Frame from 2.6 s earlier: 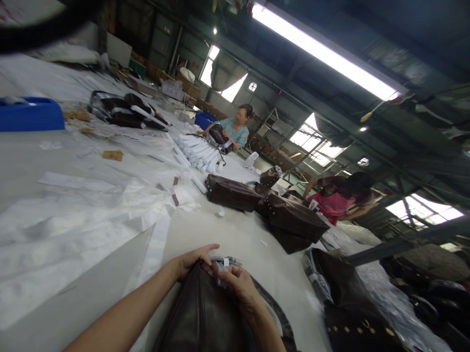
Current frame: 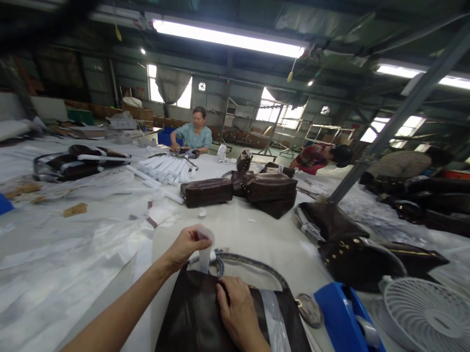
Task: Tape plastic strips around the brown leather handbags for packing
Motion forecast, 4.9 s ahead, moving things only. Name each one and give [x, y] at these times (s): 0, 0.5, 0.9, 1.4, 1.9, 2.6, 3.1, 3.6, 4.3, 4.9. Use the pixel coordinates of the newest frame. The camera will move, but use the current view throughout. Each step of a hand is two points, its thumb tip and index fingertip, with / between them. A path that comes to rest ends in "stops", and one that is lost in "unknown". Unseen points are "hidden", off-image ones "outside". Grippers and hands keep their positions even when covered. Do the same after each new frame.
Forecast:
brown leather handbag with coiled strap: [224, 313] [231, 324] [239, 326] [238, 333] [238, 348] [240, 346] [245, 334] [244, 333] [251, 319] [252, 320]
translucent plastic strip: [205, 248] [202, 248] [201, 261] [205, 269] [204, 271] [190, 332] outside [187, 351] [201, 336] [197, 325]
left hand: [213, 242]/[210, 239] [208, 262]/[201, 264] [207, 260]/[206, 265] [204, 259]/[202, 258] [210, 274]/[211, 277] outside outside/[204, 331] outside/[195, 338] [198, 346]/[209, 317] outside/[205, 318]
right hand: [221, 285]/[217, 283] [217, 289]/[217, 288] [204, 302]/[218, 304] [201, 315]/[216, 317] [203, 311]/[214, 312] [207, 298]/[221, 297] [219, 309]/[226, 313] outside outside outside

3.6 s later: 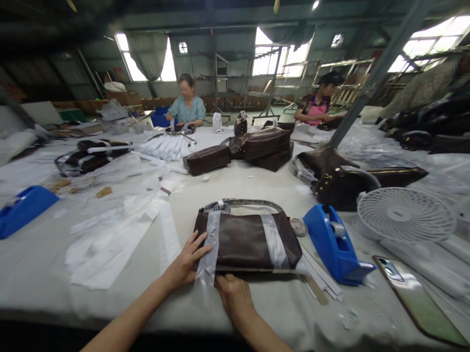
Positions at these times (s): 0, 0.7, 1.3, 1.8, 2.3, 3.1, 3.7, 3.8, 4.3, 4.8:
brown leather handbag with coiled strap: [246, 242] [249, 232] [250, 232] [250, 234] [249, 242] [249, 243] [248, 248] [247, 246] [245, 244] [239, 241]
translucent plastic strip: [209, 254] [216, 245] [212, 240] [214, 243] [219, 255] [221, 259] [219, 265] [220, 262] [220, 261] [220, 253]
left hand: [204, 267]/[212, 246] [214, 250]/[220, 235] [213, 252]/[218, 237] [212, 256]/[218, 235] [217, 280]/[222, 247] [216, 278]/[223, 257] [210, 278]/[220, 270] [208, 278]/[220, 269] [206, 279]/[221, 270] [210, 272]/[219, 269]
right hand: [221, 282]/[216, 280] [218, 274]/[217, 277] [217, 270]/[216, 270] [216, 278]/[213, 280] [222, 312]/[218, 316] [230, 351]/outside [232, 335]/[231, 332] [236, 284]/[229, 270] [211, 228]/[210, 226] [215, 214]/[220, 222]

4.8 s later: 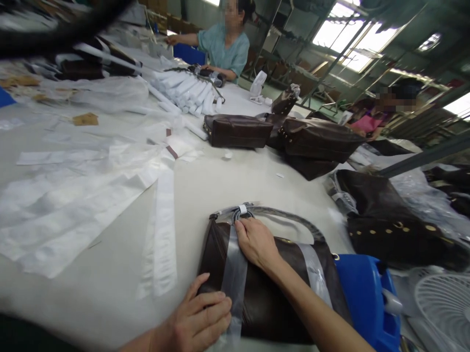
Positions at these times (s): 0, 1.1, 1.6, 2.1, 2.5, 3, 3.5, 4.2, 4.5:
brown leather handbag with coiled strap: [270, 286] [278, 293] [282, 292] [286, 305] [280, 299] [278, 296] [280, 301] [267, 293] [264, 289]
translucent plastic strip: [234, 288] [231, 327] [230, 324] [229, 321] [234, 280] [233, 284] [232, 298] [227, 291] [228, 289]
left hand: [217, 326]/[230, 319] [215, 335]/[226, 327] [248, 266]/[244, 226] [242, 273]/[247, 245] [221, 339]/[241, 310] [216, 335]/[235, 319] outside [212, 315]/[205, 334] [192, 309]/[195, 325]
right hand: [237, 219]/[238, 230] [219, 271]/[222, 241] [226, 274]/[222, 244] outside/[225, 305] [240, 339]/[224, 322] [239, 342]/[226, 331] [239, 339]/[228, 333] [233, 346]/[225, 330] [232, 342]/[224, 325]

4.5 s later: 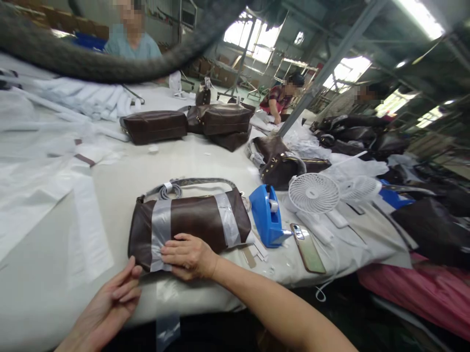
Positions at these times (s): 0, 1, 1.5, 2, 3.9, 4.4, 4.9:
brown leather handbag with coiled strap: [191, 227] [195, 225] [196, 225] [203, 246] hidden hidden [194, 252]
translucent plastic strip: [161, 238] [160, 227] [161, 244] [157, 259] hidden hidden [162, 237]
left hand: [132, 264]/[131, 267] [156, 257]/[165, 241] [162, 256]/[166, 240] [159, 282]/[165, 270] unknown
right hand: [169, 267]/[163, 261] [175, 274]/[158, 264] [170, 298]/[152, 307] [159, 312]/[144, 322] [291, 221]/[288, 230] [298, 234]/[293, 237] [287, 243]/[285, 250]

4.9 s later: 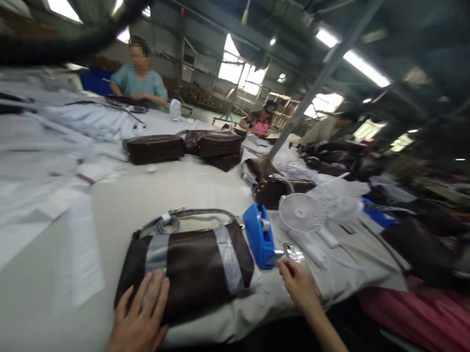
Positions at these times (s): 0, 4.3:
brown leather handbag with coiled strap: [187, 274] outside
translucent plastic strip: [156, 257] outside
left hand: [171, 315]/[172, 281] [88, 230]/[77, 246]
right hand: [277, 261]/[276, 269] [204, 250]/[206, 237]

